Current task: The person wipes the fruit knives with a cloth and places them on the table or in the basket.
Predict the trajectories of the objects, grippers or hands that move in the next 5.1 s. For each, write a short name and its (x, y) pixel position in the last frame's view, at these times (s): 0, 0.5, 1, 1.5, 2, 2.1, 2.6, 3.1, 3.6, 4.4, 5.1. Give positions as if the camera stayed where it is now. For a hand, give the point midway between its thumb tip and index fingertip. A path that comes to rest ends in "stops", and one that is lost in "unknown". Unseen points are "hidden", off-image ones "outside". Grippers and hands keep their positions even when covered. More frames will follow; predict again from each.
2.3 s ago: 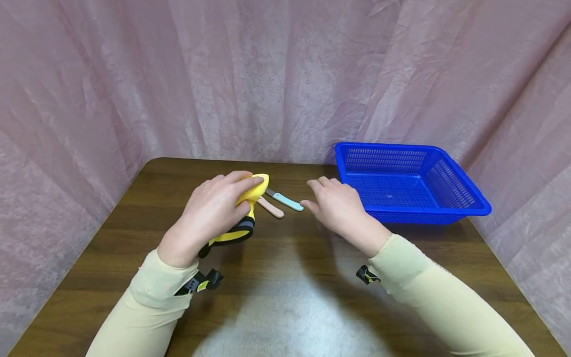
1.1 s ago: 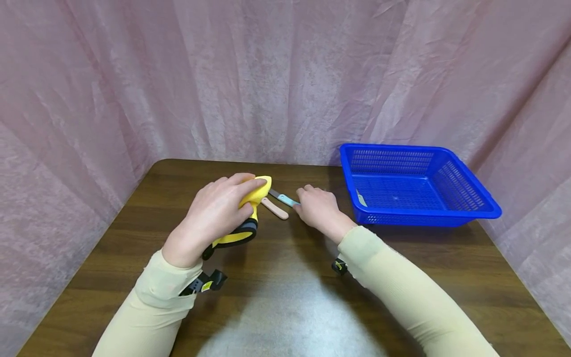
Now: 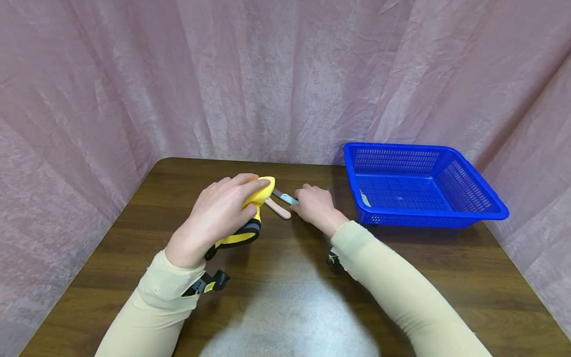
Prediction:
yellow and black handheld tool: (252, 210) (252, 210) (252, 210) (252, 210) (252, 210) (252, 209) (254, 209) (256, 208) (265, 213) (271, 219) (270, 219)
light blue-handled fruit knife: (283, 196) (283, 196) (284, 195) (290, 193) (291, 190) (291, 190) (296, 192) (296, 193) (295, 196) (301, 199) (300, 199)
left hand: (258, 193) (258, 193) (258, 193) (257, 193) (257, 192) (257, 192) (258, 191) (261, 191) (270, 197) (277, 205) (277, 205)
right hand: (291, 205) (293, 205) (297, 199) (302, 200) (302, 197) (302, 197) (307, 199) (308, 199) (307, 203) stops

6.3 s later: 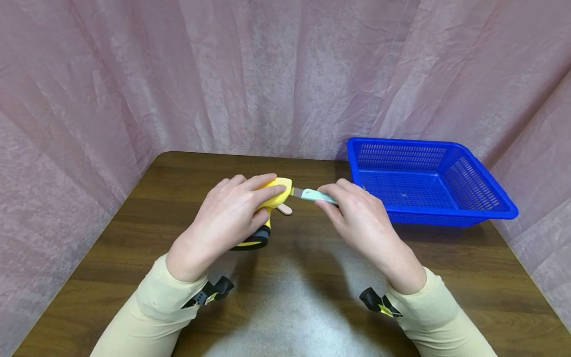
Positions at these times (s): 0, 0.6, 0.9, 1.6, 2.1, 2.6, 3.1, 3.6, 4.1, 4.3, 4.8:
yellow and black handheld tool: (264, 211) (259, 208) (256, 206) (250, 203) (252, 200) (271, 213) (275, 218) (274, 219) (272, 217) (271, 216) (267, 212)
left hand: (270, 198) (264, 193) (262, 192) (255, 188) (257, 186) (275, 198) (281, 205) (280, 205) (278, 204) (277, 203) (273, 200)

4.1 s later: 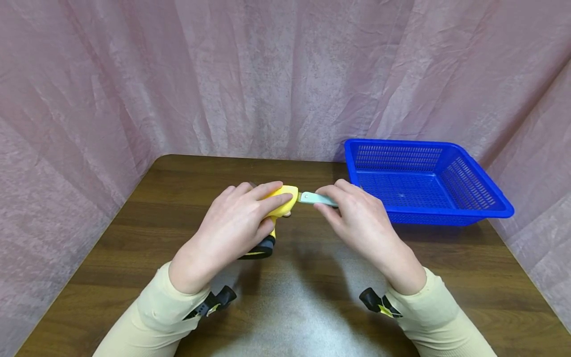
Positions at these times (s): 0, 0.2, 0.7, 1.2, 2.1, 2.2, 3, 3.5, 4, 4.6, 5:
yellow and black handheld tool: (269, 218) (269, 217) (264, 214) (260, 212) (252, 207) (251, 207) (250, 202) (252, 201) (257, 204) (267, 210) (273, 217)
light blue-handled fruit knife: (302, 197) (303, 196) (304, 195) (305, 194) (306, 193) (306, 193) (309, 189) (312, 193) (314, 190) (311, 192) (306, 197)
left hand: (275, 205) (275, 205) (271, 201) (266, 197) (256, 192) (255, 191) (253, 187) (256, 188) (262, 190) (271, 197) (278, 203)
right hand: (313, 202) (314, 202) (315, 200) (316, 199) (317, 199) (317, 199) (317, 196) (322, 197) (320, 191) (317, 201) (313, 204)

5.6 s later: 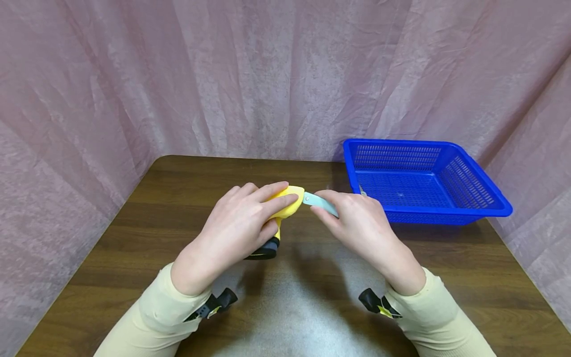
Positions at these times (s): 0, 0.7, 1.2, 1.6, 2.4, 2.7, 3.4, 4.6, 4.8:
yellow and black handheld tool: (275, 219) (271, 218) (269, 215) (265, 213) (259, 209) (257, 208) (255, 205) (270, 211) (275, 215)
left hand: (280, 206) (277, 204) (274, 201) (270, 199) (263, 195) (262, 194) (259, 191) (274, 199) (280, 203)

